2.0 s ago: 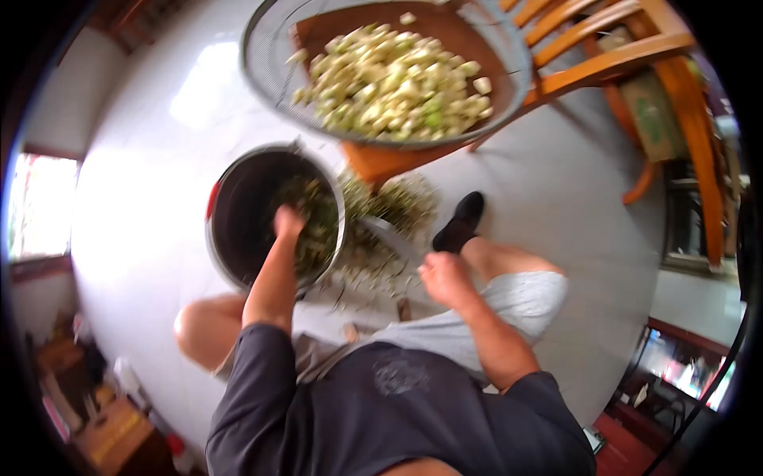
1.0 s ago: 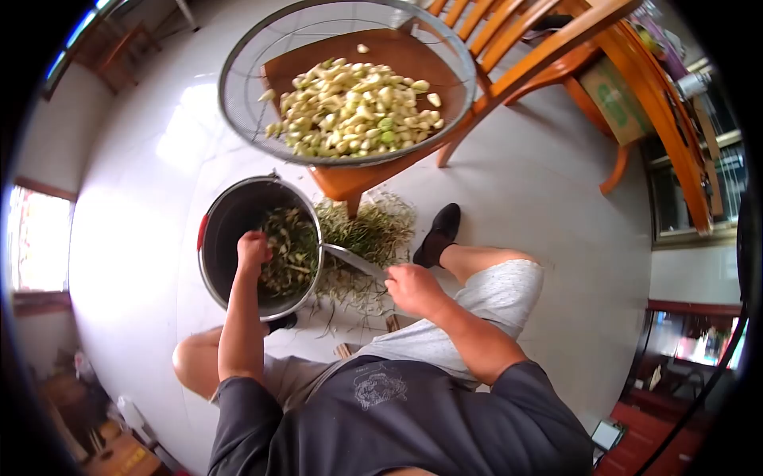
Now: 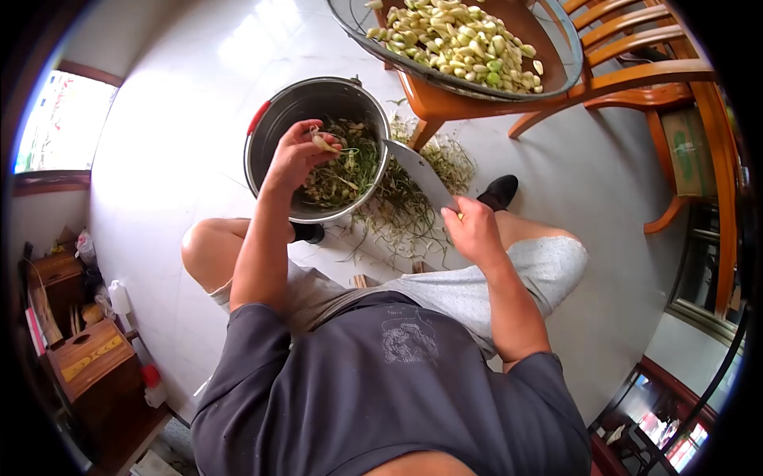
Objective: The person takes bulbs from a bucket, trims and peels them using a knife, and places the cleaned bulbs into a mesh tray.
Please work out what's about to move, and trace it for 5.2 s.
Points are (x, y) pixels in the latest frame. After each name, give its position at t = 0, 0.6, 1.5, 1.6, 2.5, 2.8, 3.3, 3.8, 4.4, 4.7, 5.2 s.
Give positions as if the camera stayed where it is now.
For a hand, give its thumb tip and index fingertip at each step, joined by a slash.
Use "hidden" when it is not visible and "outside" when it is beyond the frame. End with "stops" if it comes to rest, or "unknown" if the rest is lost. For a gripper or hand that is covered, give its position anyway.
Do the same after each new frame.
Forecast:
cleaver with yellow handle: (430, 184) (437, 182) (407, 184) (407, 184) (408, 176) (404, 186) (406, 186) (430, 168) (412, 175) (407, 174) (429, 191)
garlic bulb: (323, 143) (360, 153) (383, 182) (383, 185) (380, 166) (392, 168) (389, 165) (386, 161) (373, 162) (382, 165) (385, 162)
left hand: (322, 143)/(322, 123) (356, 153)/(360, 142) (381, 170)/(385, 168) (382, 172)/(386, 169) (383, 169)/(382, 162) (388, 173)/(386, 162) (389, 181)/(392, 168) (385, 165)/(383, 155) (371, 162)/(366, 159) (379, 164)/(374, 163) (385, 166)/(380, 157)
right hand: (446, 212)/(449, 206) (452, 208)/(452, 200) (434, 207)/(431, 193) (436, 208)/(432, 193) (438, 205)/(434, 188) (432, 206)/(429, 188) (434, 203)/(432, 189) (446, 197)/(445, 187) (431, 202)/(429, 190) (430, 203)/(428, 191) (440, 212)/(442, 214)

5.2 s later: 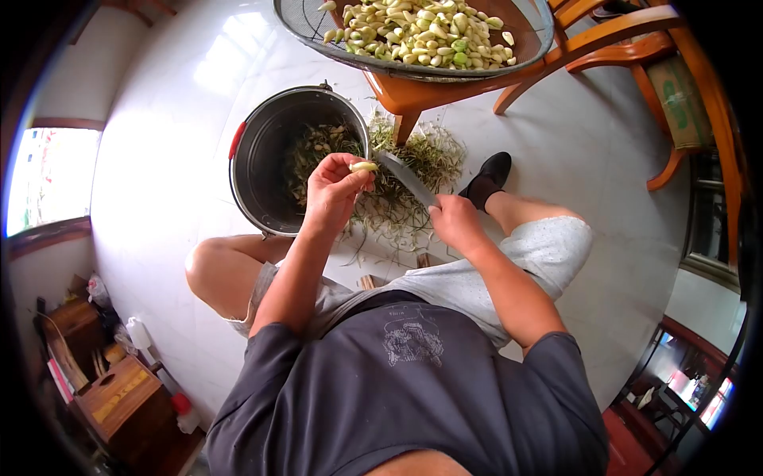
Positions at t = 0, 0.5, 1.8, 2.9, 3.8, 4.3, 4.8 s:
cleaver with yellow handle: (416, 186) (423, 170) (471, 158) hidden (394, 180) (404, 194) (443, 173)
garlic bulb: (362, 167) (404, 198) (397, 166) hidden hidden hidden hidden
garlic bulb: hidden hidden hidden hidden (371, 175) (383, 194) (386, 181)
left hand: (363, 171)/(357, 162) (411, 205)/(406, 195) (390, 166)/(402, 172) (330, 146)/(328, 153) (366, 173)/(368, 175) (380, 180)/(386, 180) (382, 175)/(391, 167)
right hand: (430, 206)/(433, 207) (415, 194)/(417, 201) (452, 193)/(454, 189) unknown

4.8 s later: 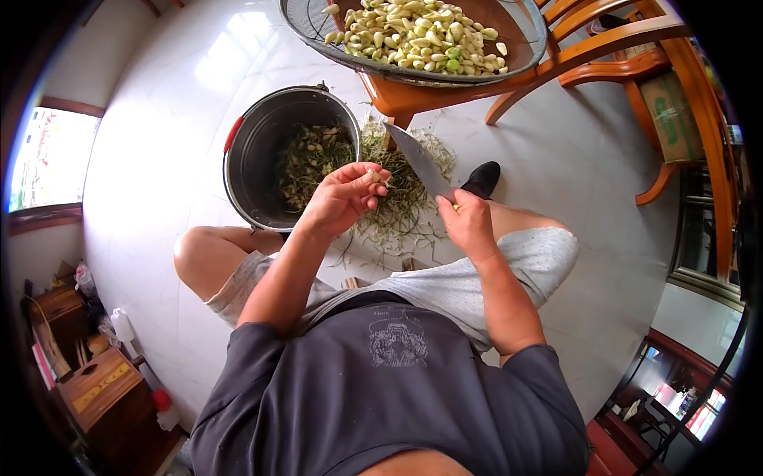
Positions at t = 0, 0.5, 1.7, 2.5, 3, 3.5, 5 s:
cleaver with yellow handle: (429, 174) (407, 174) (430, 181) (413, 185) (405, 182) (389, 175) (417, 170)
garlic bulb: hidden hidden hidden hidden (288, 140) (350, 165) (364, 163)
left hand: (370, 172)/(379, 165) (373, 171)/(375, 167) (423, 62)/(419, 73) (314, 147)/(307, 152) (290, 141)/(290, 138) (362, 163)/(362, 164) (368, 164)/(366, 154)
right hand: (442, 198)/(445, 200) (426, 203)/(425, 193) (446, 204)/(455, 209) (431, 206)/(443, 211) (424, 207)/(434, 211) (422, 202)/(417, 184) (434, 197)/(433, 189)

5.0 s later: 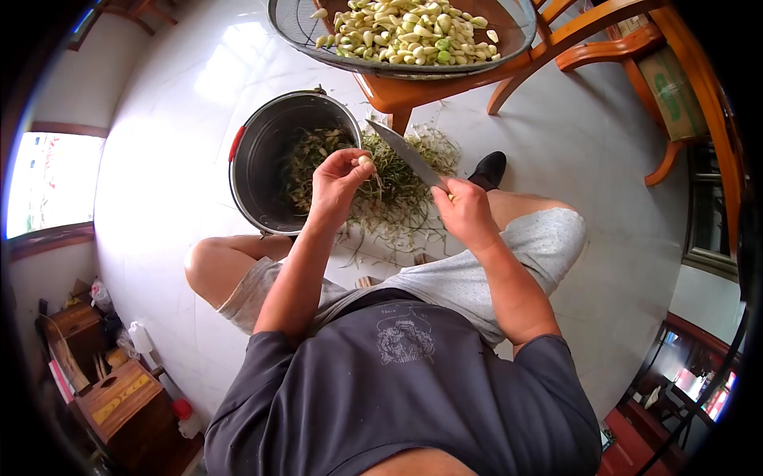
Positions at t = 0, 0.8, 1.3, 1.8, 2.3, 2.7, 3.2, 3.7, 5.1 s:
cleaver with yellow handle: (417, 164) (399, 166) (430, 176) (431, 171) (415, 174) (410, 173) (393, 165) (385, 179) (394, 183)
garlic bulb: (364, 162) (380, 165) (376, 158) hidden hidden hidden hidden hidden hidden
garlic bulb: hidden hidden hidden hidden hidden hidden (320, 137) (363, 178) (372, 180)
left hand: (367, 162)/(365, 153) (382, 162)/(375, 169) (372, 158)/(372, 159) (369, 1)/(368, 6) (323, 153)/(323, 158) (320, 147)/(311, 148) (317, 140)/(323, 134) (367, 179)/(371, 175) (379, 181)/(383, 181)
right hand: (436, 190)/(435, 182) (426, 195)/(423, 184) (448, 199)/(454, 203) (448, 195)/(458, 200) (433, 197)/(445, 202) (428, 194)/(434, 195) (418, 189)/(417, 180) (419, 198)/(414, 185) (427, 203)/(422, 187)

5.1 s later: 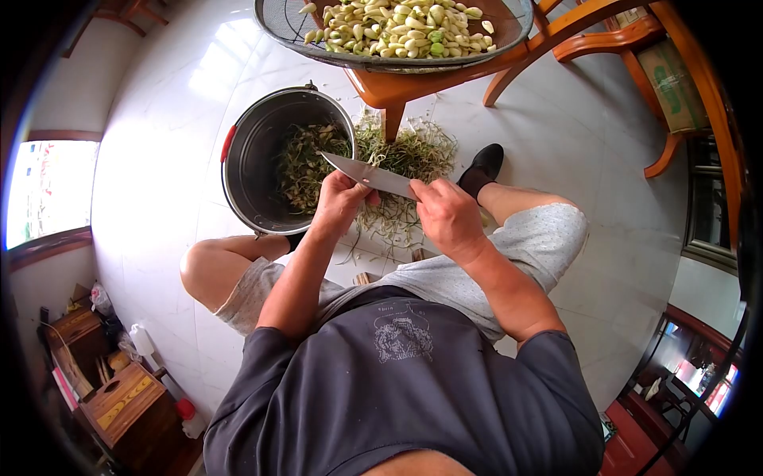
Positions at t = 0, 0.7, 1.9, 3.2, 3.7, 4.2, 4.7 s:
cleaver with yellow handle: (387, 181) (388, 181) (395, 171) (416, 175) (401, 177) (389, 175) (386, 174)
left hand: (372, 178)/(376, 178) (375, 179)/(379, 181) (360, 166)/(352, 162) (286, 61)/(293, 73) (310, 164)/(310, 168) (295, 151)/(292, 152) (290, 166)/(285, 153)
right hand: (422, 200)/(416, 184) (424, 202)/(416, 183) (419, 196)/(415, 188) (435, 199)/(445, 203) (419, 197)/(431, 200) (411, 196)/(421, 197) (409, 197)/(418, 195)

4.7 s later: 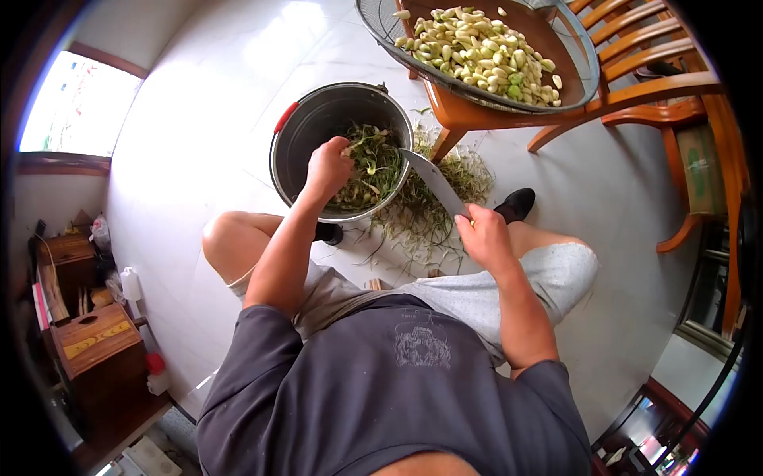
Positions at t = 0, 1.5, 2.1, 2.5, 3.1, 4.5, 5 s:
cleaver with yellow handle: (442, 190) (464, 191) (444, 187) (437, 192) (466, 192) (491, 173) (512, 168)
garlic bulb: (348, 151) (409, 170) (409, 170) (414, 179) (415, 170) (417, 168) (470, 196)
left hand: (348, 157)/(346, 143) (407, 165)/(414, 163) (407, 168)/(406, 167) (412, 176)/(410, 175) (415, 172)/(414, 167) (420, 175)/(415, 164) (471, 202)/(470, 191)
right hand: (459, 217)/(465, 217) (476, 215)/(481, 221) (459, 216)/(458, 207) (460, 219)/(459, 205) (477, 216)/(483, 220) (491, 204)/(490, 203) (498, 194)/(494, 195)

